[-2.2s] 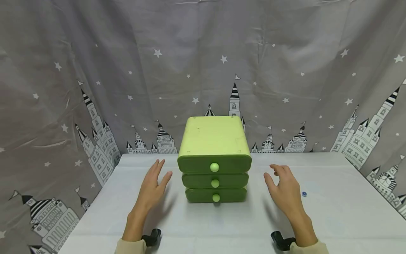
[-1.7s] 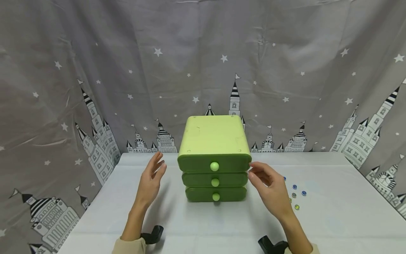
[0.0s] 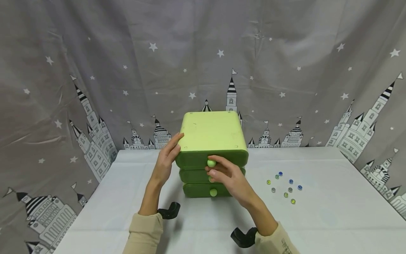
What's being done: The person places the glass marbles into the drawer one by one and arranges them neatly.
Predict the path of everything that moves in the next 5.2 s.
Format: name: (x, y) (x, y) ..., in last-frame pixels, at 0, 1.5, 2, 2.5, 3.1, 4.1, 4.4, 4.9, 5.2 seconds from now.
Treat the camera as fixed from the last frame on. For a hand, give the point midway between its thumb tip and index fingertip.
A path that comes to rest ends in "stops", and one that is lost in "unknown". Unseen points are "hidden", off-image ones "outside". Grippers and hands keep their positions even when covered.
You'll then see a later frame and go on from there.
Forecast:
green top drawer with round knob: (212, 159) (212, 169) (211, 174) stops
right hand: (201, 164) (203, 182) (202, 194) (201, 199) (211, 202) (272, 163) (272, 165) (270, 168) (269, 172)

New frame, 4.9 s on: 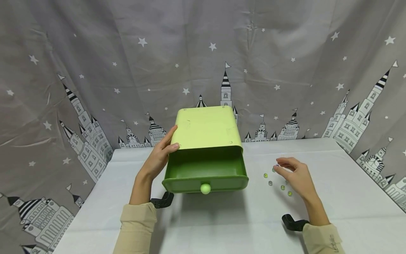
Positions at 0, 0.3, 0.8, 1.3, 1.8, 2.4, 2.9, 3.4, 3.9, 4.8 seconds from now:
gray glass marble: (270, 183) (270, 183) (270, 182) (270, 182) (270, 182) (270, 182) (270, 181) (269, 181) (265, 169) (251, 162)
right hand: (266, 163) (265, 167) (261, 179) (263, 181) (262, 182) (262, 183) (263, 183) (262, 181) (258, 169) (244, 164)

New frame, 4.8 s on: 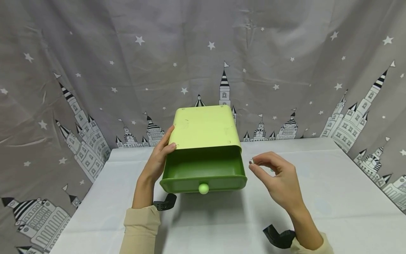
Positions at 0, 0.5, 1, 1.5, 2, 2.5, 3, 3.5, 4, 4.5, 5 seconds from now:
gray glass marble: (251, 162) (236, 162) hidden hidden hidden hidden hidden hidden hidden hidden hidden
right hand: (243, 164) (228, 165) (226, 165) (226, 165) (226, 165) (227, 166) (252, 154) (259, 154) (269, 154) (281, 162) (289, 173)

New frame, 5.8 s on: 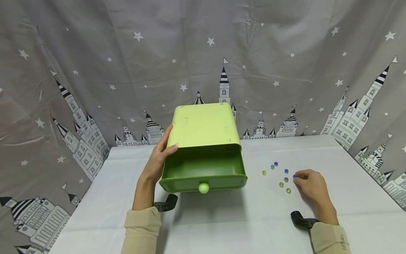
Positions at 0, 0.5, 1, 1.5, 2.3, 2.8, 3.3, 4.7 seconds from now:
blue glass marble: (295, 176) (295, 175) (295, 175) (295, 174) (295, 173) (296, 171) (291, 163) (252, 156)
right hand: (288, 177) (289, 177) (289, 176) (289, 176) (288, 175) (288, 173) (283, 163) (245, 159)

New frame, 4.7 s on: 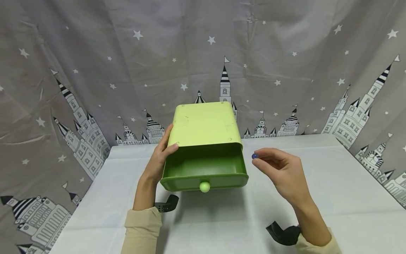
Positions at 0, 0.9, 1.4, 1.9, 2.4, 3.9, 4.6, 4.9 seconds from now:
blue glass marble: (254, 156) (238, 161) hidden hidden hidden hidden hidden hidden
right hand: (247, 158) (229, 163) (227, 164) (227, 165) (227, 165) (278, 146) (269, 159) (267, 162)

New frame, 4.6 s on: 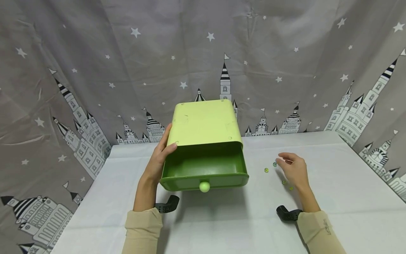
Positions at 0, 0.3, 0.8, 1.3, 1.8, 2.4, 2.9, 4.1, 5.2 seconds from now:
teal glass marble: (275, 164) (275, 164) (274, 164) (275, 164) (274, 164) (275, 163) (276, 162) (271, 149) (270, 144)
right hand: (270, 157) (268, 161) (268, 164) (268, 165) (268, 165) (268, 164) (268, 163) (263, 151) (262, 146)

